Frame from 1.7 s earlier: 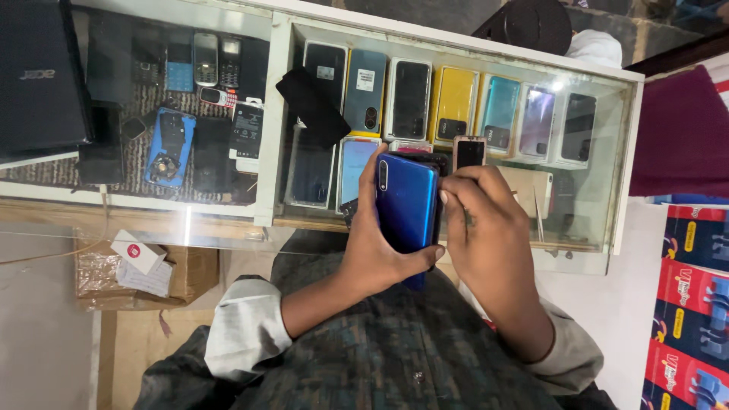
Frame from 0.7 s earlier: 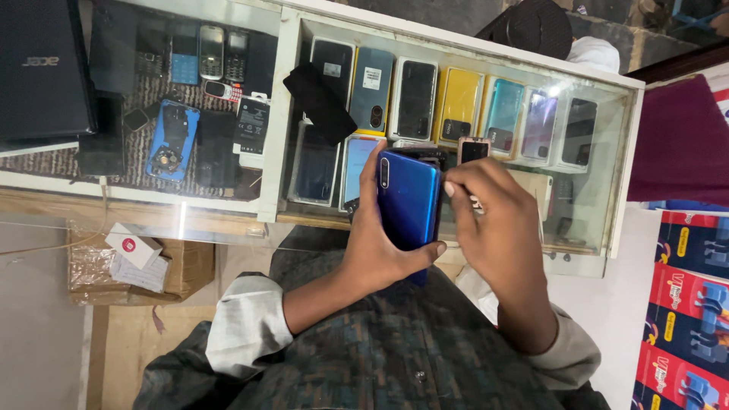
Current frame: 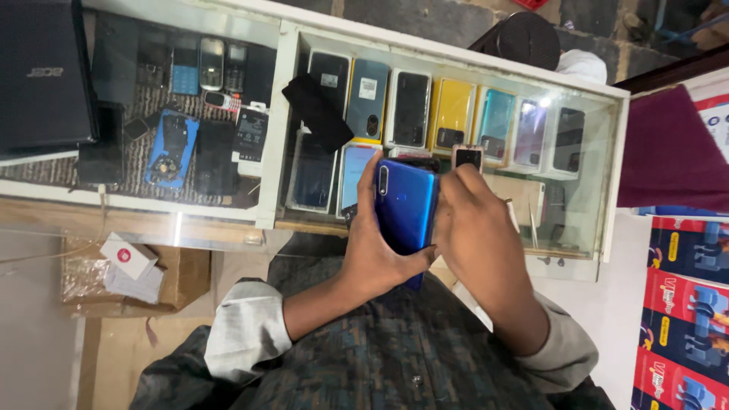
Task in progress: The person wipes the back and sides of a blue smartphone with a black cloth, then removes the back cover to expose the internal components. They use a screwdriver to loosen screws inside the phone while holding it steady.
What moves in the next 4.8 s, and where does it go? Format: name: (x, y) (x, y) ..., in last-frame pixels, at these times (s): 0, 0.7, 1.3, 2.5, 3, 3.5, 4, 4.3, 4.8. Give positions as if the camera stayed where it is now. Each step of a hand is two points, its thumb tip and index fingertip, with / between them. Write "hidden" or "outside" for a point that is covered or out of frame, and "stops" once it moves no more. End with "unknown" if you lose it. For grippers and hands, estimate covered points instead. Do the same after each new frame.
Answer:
smartphone body: (410, 219) (419, 202) (419, 190) (393, 192) (361, 191) (353, 198) (327, 202) (328, 204) (272, 215)
blue phone back cover: (406, 220) (390, 209) (374, 200) (271, 213) (284, 184) (270, 173) stops
left hand: (433, 248)/(373, 151) (427, 229)/(360, 139) (370, 203)/(393, 189) (266, 205)/(267, 193) (278, 184)/(265, 171) (295, 165)/(340, 168) (286, 161)/(351, 153) (287, 163)/(349, 161) (223, 172)/(294, 161)
right hand: (445, 204)/(442, 195) (425, 203)/(430, 171) (437, 193)/(435, 171) (408, 195)/(405, 179) (376, 197)/(377, 179) (373, 207)/(373, 183) (344, 213)/(360, 181) (346, 195)/(346, 185) (379, 278)/(380, 264)

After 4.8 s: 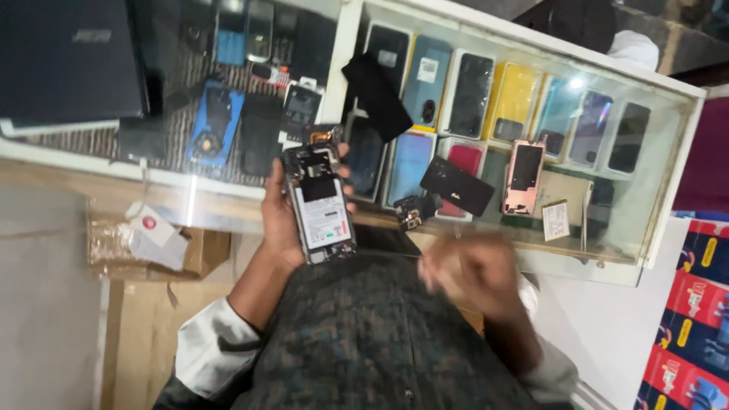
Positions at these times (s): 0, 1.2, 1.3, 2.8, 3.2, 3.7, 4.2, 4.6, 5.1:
smartphone body: (320, 203) (459, 344) (465, 368) outside outside outside outside (397, 368) (358, 291)
green and yellow screwdriver: hidden hidden hidden hidden hidden outside outside (447, 395) (453, 292)
left hand: (274, 156)/(344, 146) (474, 286)/(523, 327) (485, 314)/(529, 360) outside outside outside (461, 408)/outside (394, 312)/(447, 348) (316, 242)/(392, 249)
right hand: (430, 276)/(432, 262) outside outside outside outside outside outside (443, 405)/(452, 393) (458, 302)/(463, 288)

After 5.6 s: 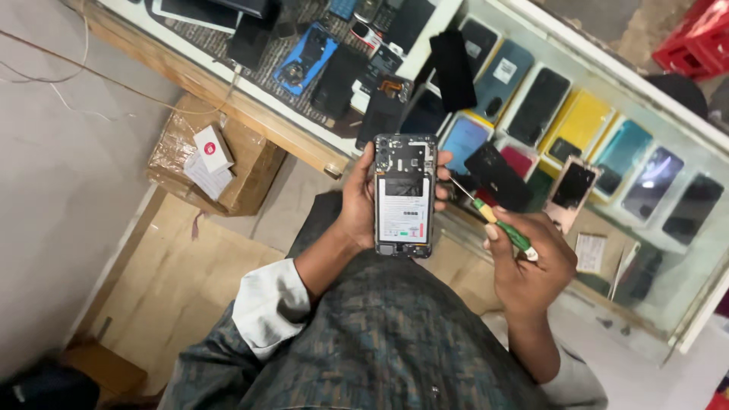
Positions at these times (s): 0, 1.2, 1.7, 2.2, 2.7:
smartphone body: (404, 196) (382, 151) (363, 160) (354, 151) (350, 150)
green and yellow screwdriver: (492, 219) (440, 159) (412, 156) (406, 152) (403, 149)
left hand: (365, 139)/(443, 154) (370, 117)/(418, 123) (364, 111)/(396, 126) (359, 105)/(385, 127) (355, 105)/(381, 128)
right hand: (491, 223)/(499, 210) (435, 158)/(448, 151) (414, 156)/(420, 154) (408, 142)/(414, 132) (402, 146)/(406, 140)

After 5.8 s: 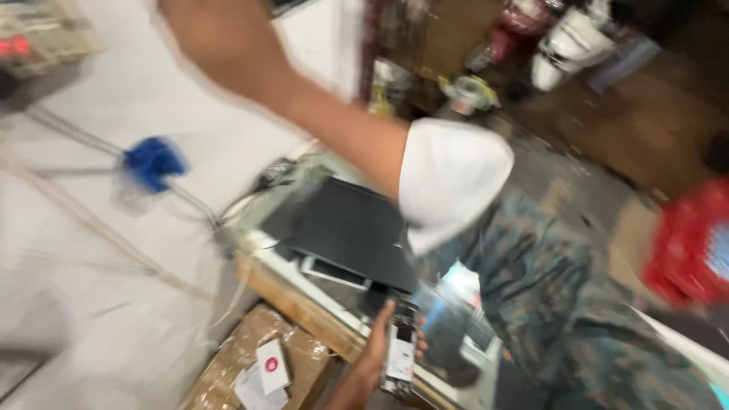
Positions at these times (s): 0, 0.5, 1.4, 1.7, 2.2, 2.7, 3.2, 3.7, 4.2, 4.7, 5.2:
smartphone body: (401, 347) (424, 363) (443, 370) (450, 375) (457, 373) (454, 383) (457, 379) (464, 395) (474, 398) (473, 393) (477, 397)
green and yellow screwdriver: hidden (510, 380) (499, 390) (489, 400) outside (515, 404) outside outside outside outside outside
left hand: (391, 285)/(432, 312) (423, 306)/(460, 337) (437, 317)/(471, 347) (450, 320)/(483, 356) (448, 317)/(490, 348) (442, 325)/(484, 353) (444, 316)/(490, 350) (446, 327)/(496, 366) (459, 328)/(507, 369) (457, 326)/(505, 365) (460, 329)/(511, 369)
right hand: (202, 56)/(180, 27) (512, 379)/(498, 366) (497, 397)/(503, 392) (487, 406)/(493, 401) outside outside/(521, 406) outside outside outside outside outside

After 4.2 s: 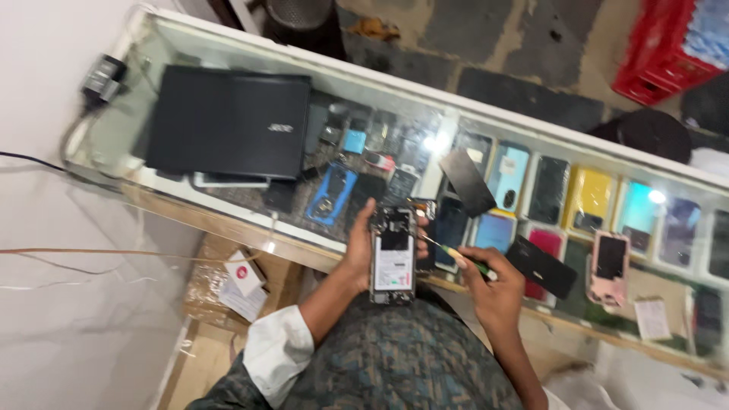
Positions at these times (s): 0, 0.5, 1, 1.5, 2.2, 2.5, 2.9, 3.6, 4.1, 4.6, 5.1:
green and yellow screwdriver: (458, 255) (455, 255) (456, 258) (457, 259) (457, 263) (457, 263) (453, 259) (440, 251) (433, 250) (422, 247) (423, 247)
left hand: (368, 197)/(423, 221) (365, 196)/(420, 219) (366, 198)/(424, 221) (370, 200)/(428, 221) (370, 200)/(424, 223) (388, 197)/(423, 226) (386, 199)/(429, 225) (395, 204)/(428, 227) (395, 206)/(415, 227) (386, 205)/(406, 227) (386, 204)/(405, 226)
right hand: (460, 260)/(460, 250) (458, 259)/(458, 249) (456, 264)/(462, 253) (455, 261)/(464, 251) (459, 265)/(463, 259) (457, 261)/(461, 257) (454, 260)/(458, 253) (440, 255)/(444, 248) (430, 252)/(438, 249) (423, 246)/(428, 243) (422, 249)/(427, 234)

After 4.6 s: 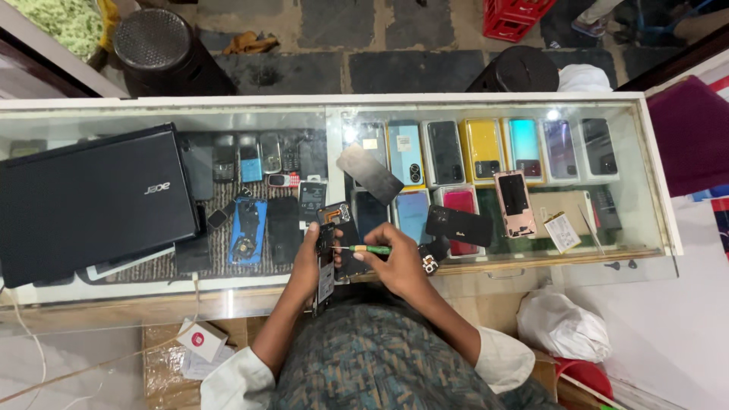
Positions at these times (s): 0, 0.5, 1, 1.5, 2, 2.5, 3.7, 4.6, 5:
green and yellow screwdriver: (361, 248) (362, 247) (368, 250) (377, 245) (377, 245) (389, 253) (358, 249) (365, 248) (368, 247)
left hand: (312, 222)/(341, 234) (312, 220)/(340, 234) (321, 221)/(348, 235) (330, 216)/(356, 233) (332, 214)/(357, 232) (311, 211)/(351, 230) (315, 218)/(360, 232) (326, 218)/(349, 234) (328, 218)/(348, 234)
right hand: (362, 247)/(366, 242) (362, 250)/(361, 234) (371, 247)/(370, 241) (375, 249)/(375, 239) (377, 246)/(377, 240) (384, 251)/(388, 247) (356, 252)/(362, 242) (367, 249)/(369, 242) (371, 243)/(372, 234)

